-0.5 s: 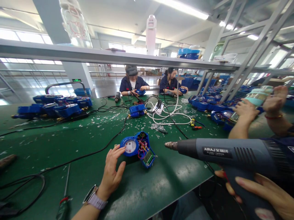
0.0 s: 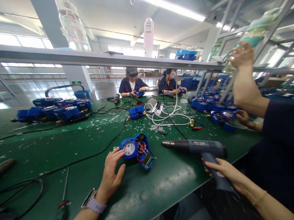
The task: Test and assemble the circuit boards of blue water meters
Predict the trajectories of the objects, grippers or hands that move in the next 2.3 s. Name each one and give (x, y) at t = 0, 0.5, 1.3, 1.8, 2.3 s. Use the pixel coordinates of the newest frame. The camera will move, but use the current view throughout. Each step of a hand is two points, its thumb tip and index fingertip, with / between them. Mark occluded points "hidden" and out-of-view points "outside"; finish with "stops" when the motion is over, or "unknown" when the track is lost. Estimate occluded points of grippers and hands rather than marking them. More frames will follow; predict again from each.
grey-blue heat gun: (204, 150) (189, 135) stops
left hand: (123, 163)/(124, 153) (127, 164)/(128, 155) (136, 164)/(141, 159) (138, 162)/(139, 162) (138, 160)/(140, 160)
right hand: (204, 161)/(203, 160) (197, 142)/(199, 139) (144, 166)/(150, 147) (148, 165)/(151, 150) (147, 166)/(151, 151)

